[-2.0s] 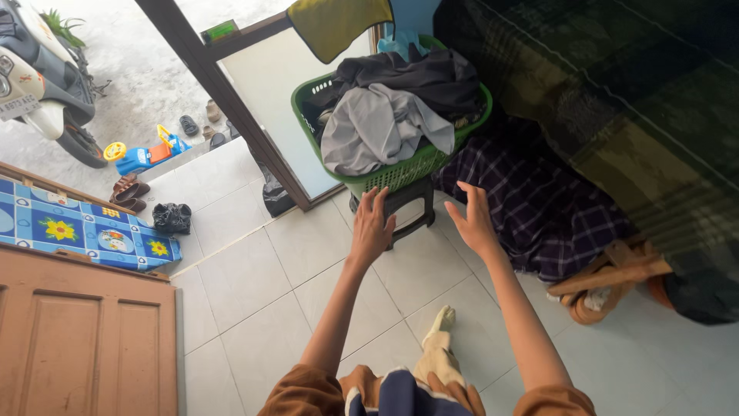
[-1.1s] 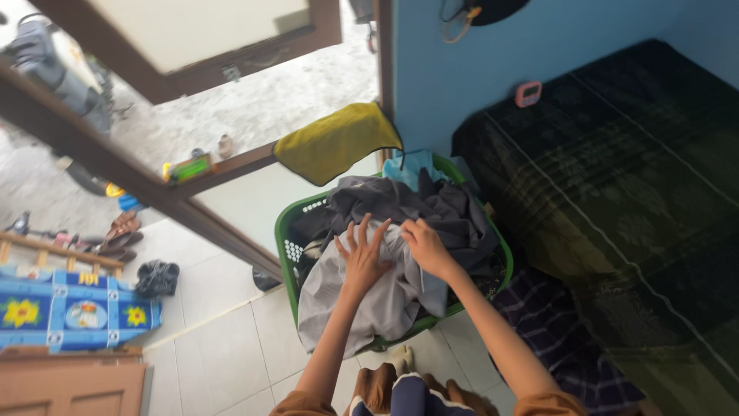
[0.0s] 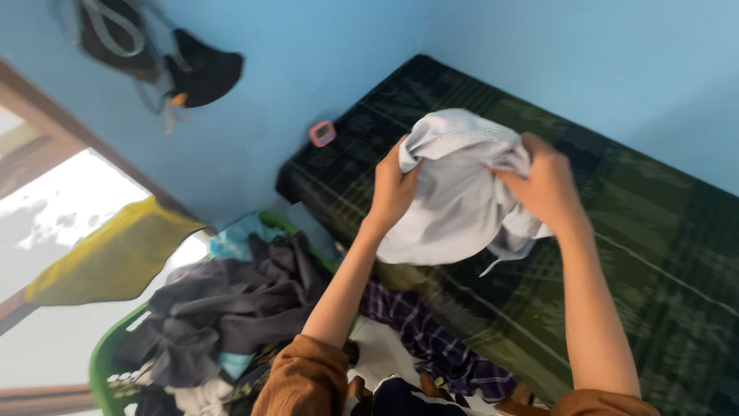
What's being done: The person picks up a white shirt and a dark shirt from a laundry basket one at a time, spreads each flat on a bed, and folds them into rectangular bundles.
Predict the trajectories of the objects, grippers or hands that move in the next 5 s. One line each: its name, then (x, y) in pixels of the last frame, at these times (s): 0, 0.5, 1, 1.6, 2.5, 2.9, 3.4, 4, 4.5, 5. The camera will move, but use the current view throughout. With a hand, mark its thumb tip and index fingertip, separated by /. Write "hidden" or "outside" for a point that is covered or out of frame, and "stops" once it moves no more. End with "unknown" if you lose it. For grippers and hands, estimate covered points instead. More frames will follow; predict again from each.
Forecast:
white short-sleeved shirt: (460, 191) (540, 194) (524, 180) (536, 133) (556, 108) (543, 129) (543, 106) (620, 32) (569, 124) (558, 153)
left hand: (420, 157)/(417, 131) (527, 216)/(549, 184) (500, 193)/(510, 190) (563, 151)/(585, 109) (480, 62)/(495, 51) (454, 127)/(481, 102) (485, 89)/(502, 76) (482, 59)/(493, 49) (424, 162)/(436, 174) (453, 168)/(448, 152)
right hand: (492, 171)/(509, 145) (559, 215)/(556, 200) (574, 232)/(582, 207) (576, 148)/(577, 128) (652, 152)/(645, 138) (606, 161)/(609, 147) (549, 183)/(558, 168) (644, 147)/(659, 129) (627, 250)/(618, 244) (552, 255)/(560, 253)

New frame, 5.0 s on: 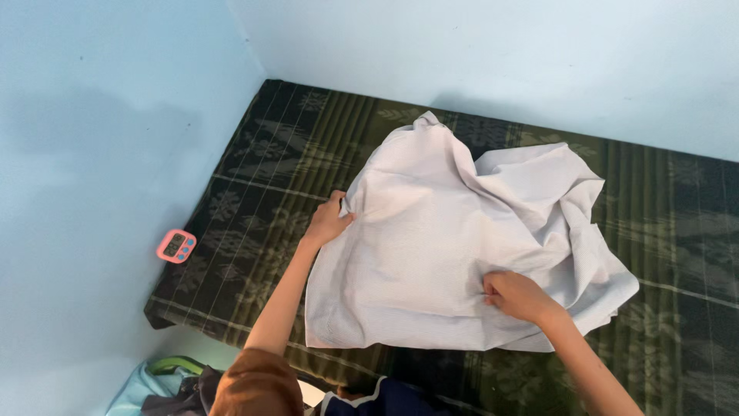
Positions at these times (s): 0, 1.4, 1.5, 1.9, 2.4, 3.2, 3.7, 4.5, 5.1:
white short-sleeved shirt: (456, 243) (441, 259) (440, 257) (443, 263) (437, 250) (443, 245) (440, 243) (448, 242) (437, 236)
left hand: (353, 218)/(341, 196) (362, 199)/(369, 181) (360, 199)/(366, 189) (367, 170)/(356, 168) (322, 160)/(315, 154) (379, 187)/(396, 171) (400, 158)/(403, 151) (397, 146)/(394, 135) (342, 196)/(305, 170)
right hand: (489, 302)/(495, 296) (414, 161)/(424, 145) (415, 170)/(424, 152) (413, 159)/(428, 152) (415, 154)/(426, 146) (512, 195)/(506, 178) (518, 177)/(514, 173) (583, 161)/(579, 147) (538, 217)/(585, 211)

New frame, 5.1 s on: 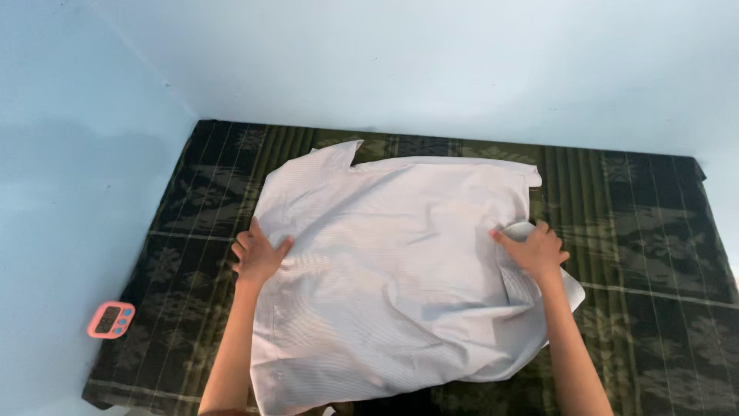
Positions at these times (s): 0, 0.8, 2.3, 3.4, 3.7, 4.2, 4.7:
white short-sleeved shirt: (398, 272) (412, 308) (416, 268) (436, 268) (442, 264) (428, 271) (433, 263)
left hand: (295, 242)/(253, 219) (281, 240)/(268, 222) (304, 158)/(288, 137) (526, 164)/(520, 167) (530, 161)/(531, 158) (501, 184)/(497, 152) (534, 165)/(535, 153)
right hand: (496, 239)/(541, 228) (528, 295)/(549, 256) (527, 174)/(534, 174) (570, 218)/(567, 200) (601, 227)/(593, 208) (554, 207)/(587, 191) (592, 195)/(604, 200)

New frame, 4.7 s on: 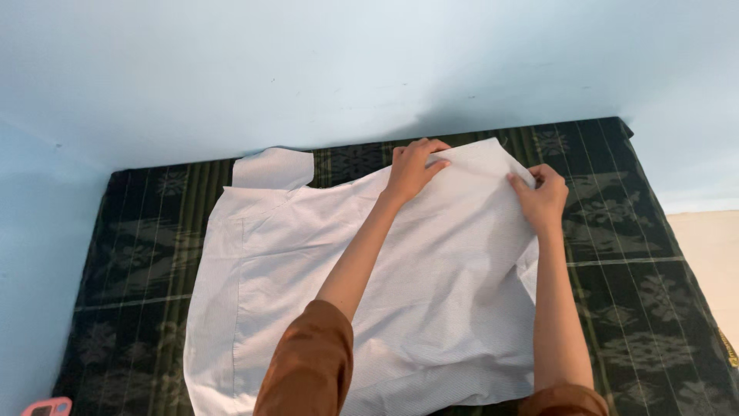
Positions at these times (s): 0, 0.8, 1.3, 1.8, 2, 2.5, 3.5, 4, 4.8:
white short-sleeved shirt: (375, 283) (380, 294) (386, 294) (374, 300) (372, 297) (373, 294) (363, 298) (357, 307) (343, 291)
left hand: (447, 165)/(446, 152) (322, 188)/(320, 181) (340, 219)/(335, 193) (286, 236)/(277, 211) (221, 236)/(203, 218) (216, 235)/(199, 225) (175, 323)/(154, 308) (180, 370)/(157, 350) (222, 377)/(166, 335)
right hand: (509, 181)/(523, 182) (419, 199)/(429, 170) (448, 195)/(463, 169) (348, 233)/(347, 205) (345, 227)/(345, 199) (331, 189)/(331, 184) (350, 201)/(345, 188) (332, 259)/(325, 233) (378, 342)/(378, 330)

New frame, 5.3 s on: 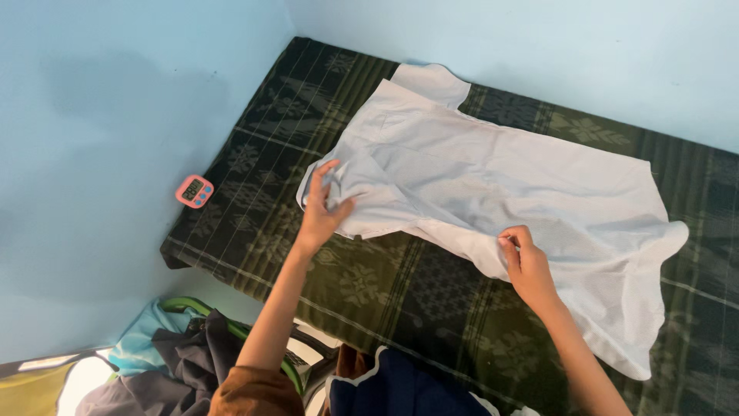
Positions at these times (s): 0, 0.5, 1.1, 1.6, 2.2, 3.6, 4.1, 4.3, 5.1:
white short-sleeved shirt: (485, 202) (475, 235) (485, 227) (492, 245) (485, 244) (479, 232) (486, 247) (485, 248) (478, 246)
left hand: (353, 199)/(338, 163) (302, 351)/(312, 337) (471, 333)/(478, 307) (449, 360)/(478, 360) (457, 207)/(463, 176) (358, 112)/(354, 104) (344, 148)/(345, 142) (335, 148)/(347, 140) (467, 154)/(461, 142)
right hand: (502, 240)/(505, 235) (488, 354)/(459, 331) (533, 338)/(525, 319) outside/(644, 411) (534, 225)/(547, 196) (647, 173)/(644, 171) (637, 227)/(632, 218) (630, 238)/(621, 226) (670, 191)/(689, 191)

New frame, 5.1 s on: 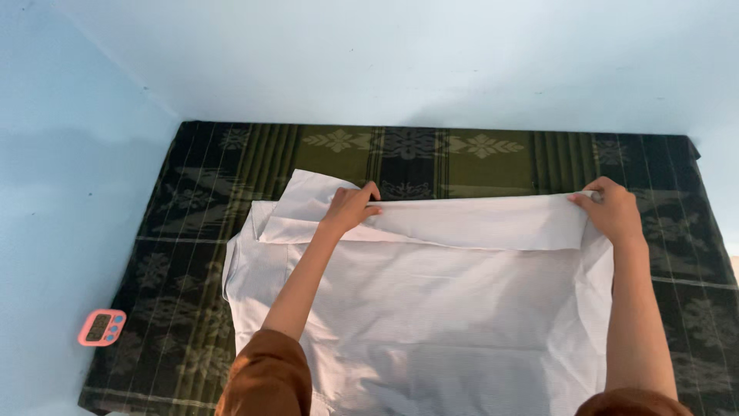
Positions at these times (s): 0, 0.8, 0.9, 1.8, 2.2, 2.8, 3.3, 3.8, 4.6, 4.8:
white short-sleeved shirt: (418, 300) (421, 306) (420, 309) (422, 318) (425, 320) (427, 316) (420, 309) (413, 242) (421, 227) (420, 232)
left hand: (379, 212)/(371, 200) (422, 243)/(416, 212) (418, 246)/(414, 217) (279, 253)/(249, 226) (273, 265)/(257, 241) (272, 236)/(249, 213) (275, 231)/(254, 212) (258, 145)/(238, 132) (350, 209)/(335, 182) (348, 214)/(333, 189)
right hand: (572, 199)/(588, 193) (507, 223)/(542, 201) (467, 234)/(486, 206) (346, 243)/(354, 221) (352, 247)/(352, 230) (393, 224)/(405, 196) (541, 227)/(553, 204) (574, 163)/(588, 161) (521, 205)/(539, 181) (536, 210)/(557, 187)

